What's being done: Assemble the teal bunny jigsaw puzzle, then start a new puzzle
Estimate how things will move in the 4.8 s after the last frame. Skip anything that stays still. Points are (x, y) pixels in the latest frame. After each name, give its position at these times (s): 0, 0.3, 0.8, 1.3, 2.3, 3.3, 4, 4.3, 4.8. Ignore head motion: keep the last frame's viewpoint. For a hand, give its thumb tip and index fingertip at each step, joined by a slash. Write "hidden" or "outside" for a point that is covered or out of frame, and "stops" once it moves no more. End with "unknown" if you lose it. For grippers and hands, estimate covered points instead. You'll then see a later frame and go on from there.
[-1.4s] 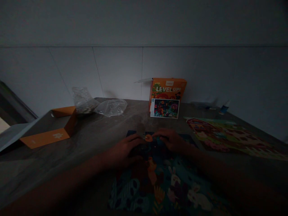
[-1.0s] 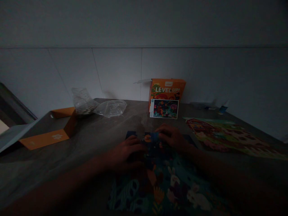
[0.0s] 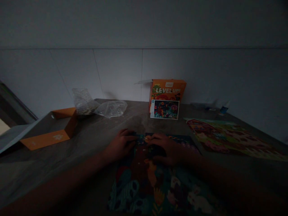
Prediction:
right hand: (153, 160)/(146, 144) (155, 151)/(150, 141) (154, 150)/(149, 139) (155, 146)/(151, 136) (149, 163)/(143, 156) (149, 159)/(150, 152) (159, 144)/(156, 135) (162, 132)/(159, 131) (162, 129)/(162, 132)

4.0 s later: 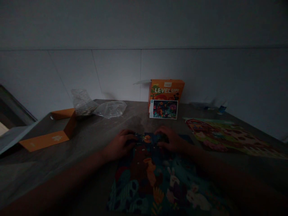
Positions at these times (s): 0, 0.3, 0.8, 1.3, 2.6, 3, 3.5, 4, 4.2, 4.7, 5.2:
left hand: (134, 143)/(139, 140) (133, 143)/(139, 138) (133, 143)/(138, 139) (133, 142)/(138, 139) (133, 142)/(138, 139) (133, 142)/(138, 139) (133, 142)/(138, 139) (132, 142)/(134, 141) (131, 142)/(135, 139) (134, 142)/(134, 135) (134, 139)/(135, 133)
right hand: (158, 143)/(155, 135) (161, 132)/(158, 131) (161, 128)/(161, 132) (162, 129)/(157, 128) (158, 136)/(156, 133) (158, 136)/(155, 133) (158, 138)/(156, 133) (160, 136)/(157, 134) stops

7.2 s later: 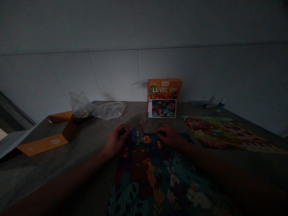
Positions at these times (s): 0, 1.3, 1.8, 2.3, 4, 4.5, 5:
teal bunny jigsaw puzzle: (158, 170) (158, 170) (158, 170) (158, 170) (158, 170) (172, 167) (193, 182)
left hand: (129, 131)/(131, 129) (135, 142)/(141, 138) (137, 145)/(142, 140) (142, 155)/(147, 139) unknown
right hand: (159, 135)/(156, 134) (159, 135)/(156, 134) (159, 135)/(156, 134) (157, 135)/(154, 133) outside/(232, 171) outside/(251, 206) outside

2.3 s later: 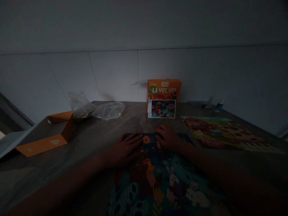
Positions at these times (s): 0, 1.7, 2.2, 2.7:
teal bunny jigsaw puzzle: (158, 170) (158, 170) (170, 167) (191, 181)
right hand: (155, 135)/(152, 133) (250, 213)/(227, 169) outside/(245, 203) outside

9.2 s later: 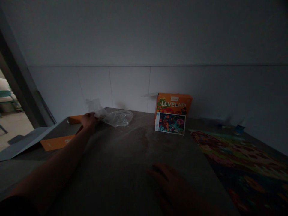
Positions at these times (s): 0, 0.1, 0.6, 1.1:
printed plastic bag of puzzle pieces: (98, 109) (99, 109) (153, 148) (156, 151)
right hand: (159, 191)/(147, 172) (159, 191)/(148, 173) (179, 158)/(174, 151) (187, 150)/(176, 144)

